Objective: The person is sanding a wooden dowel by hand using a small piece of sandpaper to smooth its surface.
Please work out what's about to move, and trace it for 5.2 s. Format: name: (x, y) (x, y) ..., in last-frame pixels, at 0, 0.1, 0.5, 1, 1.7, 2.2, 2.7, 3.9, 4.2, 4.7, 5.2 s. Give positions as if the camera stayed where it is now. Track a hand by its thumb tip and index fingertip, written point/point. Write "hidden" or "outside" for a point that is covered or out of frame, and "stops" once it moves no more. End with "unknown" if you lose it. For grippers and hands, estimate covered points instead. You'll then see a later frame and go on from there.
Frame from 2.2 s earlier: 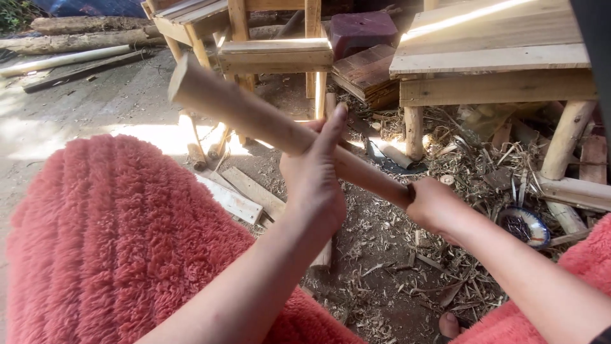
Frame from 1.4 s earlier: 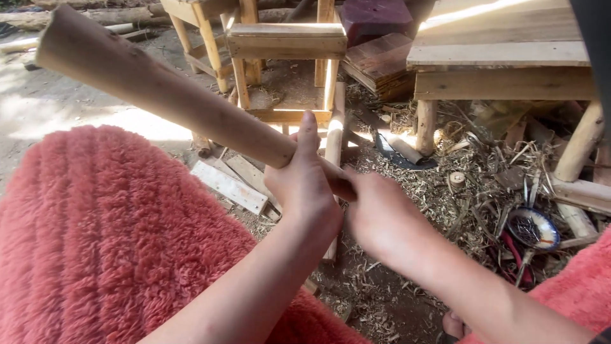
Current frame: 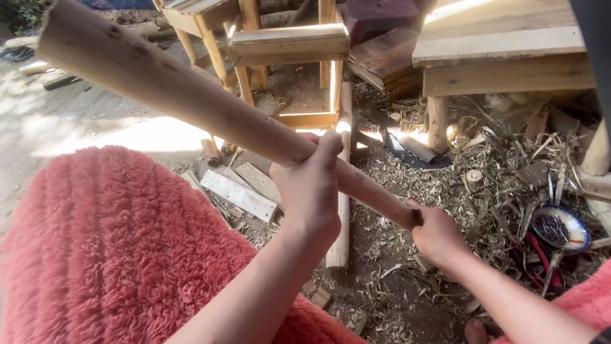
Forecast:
wooden dowel: (277, 142) (275, 140) (280, 125) (284, 134) (287, 128) (288, 133) (281, 139) (281, 145) (278, 145) (282, 147) (283, 147)
small reddish-brown sandpaper piece: (417, 216) (405, 208) (399, 199) (366, 175) (400, 196) (402, 187) (393, 194) (411, 205) (393, 196) (422, 200) (404, 171)
left hand: (346, 140)/(335, 144) (342, 137)/(330, 139) (336, 134)/(295, 130) (352, 128)/(327, 142) (357, 141)/(336, 131) (370, 143)/(341, 155) (372, 123)/(348, 155) (350, 152)/(341, 160) (345, 152)/(339, 157) (341, 154)/(332, 160) (334, 151)/(330, 160)
right hand: (416, 234)/(403, 205) (401, 218)/(391, 188) (401, 215)/(396, 183) (373, 200)/(363, 148) (397, 207)/(388, 172) (402, 209)/(403, 179) (398, 210)/(393, 174) (410, 227)/(404, 210) (404, 218)/(386, 182) (424, 221)/(419, 208) (417, 166)/(420, 166)

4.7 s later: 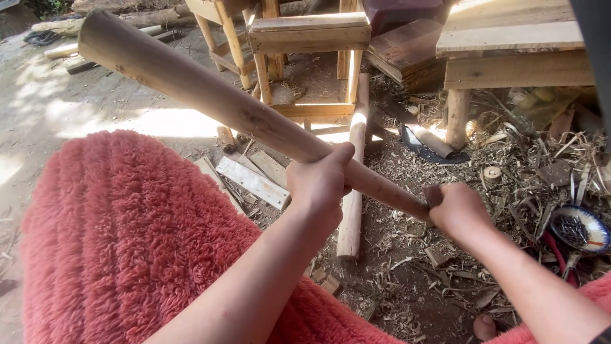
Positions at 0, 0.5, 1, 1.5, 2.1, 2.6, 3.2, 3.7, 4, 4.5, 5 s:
wooden dowel: (294, 141) (296, 140) (295, 140) (293, 138) (297, 135) (299, 132) (306, 136) (326, 117) (341, 118) (306, 123) (304, 127)
small reddish-brown sandpaper piece: (432, 200) (415, 169) (442, 170) (426, 195) (411, 193) (399, 188) (427, 212) (431, 204) (425, 199) (419, 209) (396, 189)
left hand: (353, 150)/(344, 156) (346, 147)/(342, 156) (345, 145)/(339, 156) (358, 146)/(343, 158) (367, 149)/(357, 150) (370, 152)/(355, 147) (371, 155)/(358, 149) (396, 167)/(391, 144) (415, 144)/(384, 146) (374, 136)/(356, 145) (366, 139)/(347, 148)
right hand: (433, 221)/(428, 207) (429, 165)/(432, 165) (447, 144)/(430, 134) (420, 203)/(410, 200) (411, 208)/(391, 187) (402, 203)/(380, 170) (429, 228)/(415, 210) (424, 218)/(417, 205) (415, 215)/(404, 200) (423, 224)/(414, 204) (402, 201)/(386, 171)

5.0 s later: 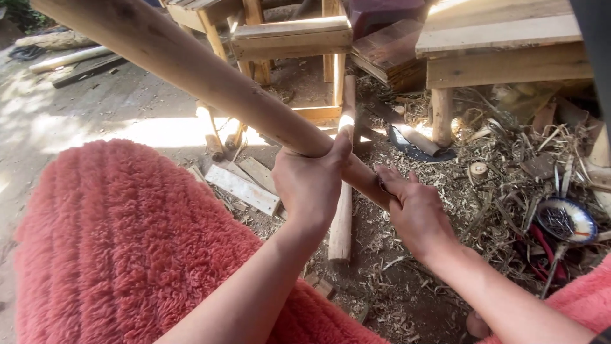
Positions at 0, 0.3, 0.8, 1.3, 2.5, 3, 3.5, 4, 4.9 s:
wooden dowel: (291, 131) (284, 131) (286, 131) (293, 130) (274, 138) (276, 131) (277, 133) (279, 138) (280, 133)
small reddish-brown sandpaper piece: (385, 187) (383, 188) (394, 193) (401, 195) (368, 179) (406, 205) (386, 195) stops
left hand: (351, 140)/(334, 150) (344, 140)/(330, 151) (351, 141)/(336, 151) (355, 133)/(332, 146) (333, 144)/(324, 149) (336, 146)/(321, 151) (332, 144)/(317, 148) (329, 151)/(324, 154) (348, 157)/(325, 140)
right hand: (390, 199)/(374, 170) (390, 198)/(375, 168) (399, 201)/(386, 177) (389, 195)/(377, 180) (382, 193)/(358, 165) (405, 203)/(399, 212) (398, 203)/(385, 181) (397, 203)/(384, 181) (384, 202)/(372, 181)

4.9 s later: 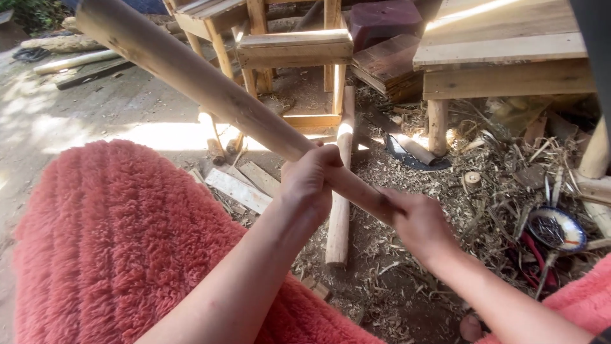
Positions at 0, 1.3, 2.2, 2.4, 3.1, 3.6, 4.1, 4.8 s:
wooden dowel: (282, 139) (304, 121) (395, 182) (401, 160) (358, 145) (368, 134) (353, 145) (293, 129)
small reddish-brown sandpaper piece: (390, 204) (403, 183) (375, 220) (378, 202) (395, 126) (311, 137) (346, 146) (369, 105)
left hand: (348, 162)/(326, 146) (304, 81)/(300, 92) (371, 169)/(371, 165) (408, 158)/(389, 205) (340, 150)/(325, 161) (274, 108)/(320, 150) (288, 153)/(320, 166) (143, 86)/(153, 110)
right hand: (383, 208)/(371, 187) (389, 187)/(385, 197) (389, 214)/(383, 206) (412, 164)/(399, 174) (394, 140)/(395, 161) (330, 150)/(309, 132) (352, 146)/(338, 145) (375, 120)/(379, 147)

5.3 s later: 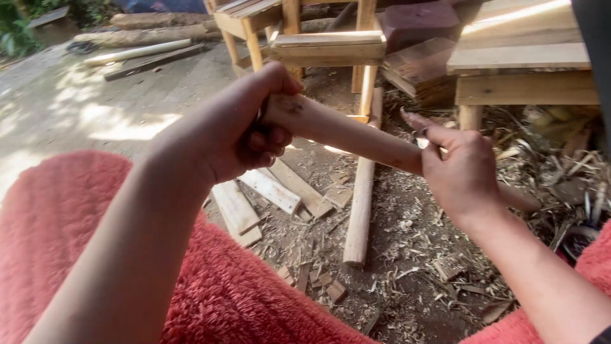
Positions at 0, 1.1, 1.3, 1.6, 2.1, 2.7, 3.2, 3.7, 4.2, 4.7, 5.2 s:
wooden dowel: (396, 153) (402, 170) (389, 165) (396, 161) (394, 162) (410, 164) (406, 159) (402, 159) (363, 136) (361, 130) (379, 122)
small reddish-brown sandpaper piece: (416, 129) hidden hidden (445, 170) (412, 154) (315, 123) (316, 112) (316, 100) (357, 121) (364, 112) (386, 100)
left hand: (295, 93)/(302, 116) (270, 113)/(294, 136) (276, 106)/(294, 140) (276, 91)/(291, 135) (279, 93)/(305, 133) (276, 98)/(293, 110) (279, 83)/(292, 137) (277, 84)/(304, 136) (282, 86)/(315, 124) (286, 77)/(323, 127) (318, 90)/(326, 71)
right hand: (425, 148)/(409, 130) (372, 148)/(355, 138) (397, 159)/(374, 129) (459, 185)/(443, 160) (427, 169)/(417, 165) (357, 132)/(317, 105) (345, 120)/(339, 91) (361, 120)/(325, 99) (385, 139)/(353, 114) (380, 132)/(351, 95) (401, 128)/(374, 100)

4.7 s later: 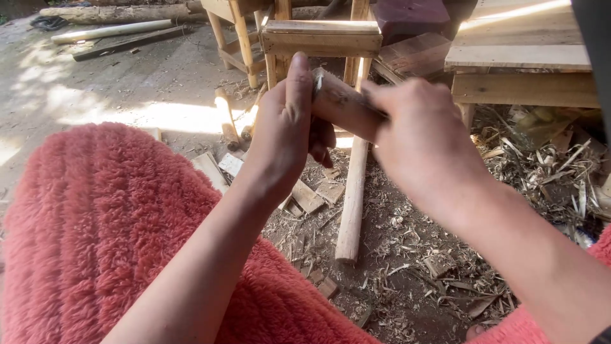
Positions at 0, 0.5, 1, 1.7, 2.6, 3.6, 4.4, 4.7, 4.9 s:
wooden dowel: (372, 124) (391, 116) (389, 119) (416, 126) (415, 120) (401, 104) (410, 103) (410, 102) (398, 102)
small reddish-brown sandpaper piece: (375, 105) (399, 93) (387, 89) (423, 112) (425, 106) (406, 81) (421, 87) (419, 82) (398, 71)
left hand: (298, 62)/(333, 119) (331, 78)/(337, 59) (336, 83)/(339, 65) (327, 82)/(323, 70) (326, 83)/(335, 42) (331, 77)/(334, 43) (338, 78)/(339, 45) (344, 80)/(345, 50) (336, 80)/(337, 50)
right hand: (392, 127)/(361, 86) (414, 123)/(385, 92) (404, 116)/(387, 74) (433, 121)/(416, 106) (434, 134)/(418, 102) (424, 107)/(408, 71) (438, 106)/(417, 109) (430, 102)/(422, 69) (420, 92)/(393, 56)

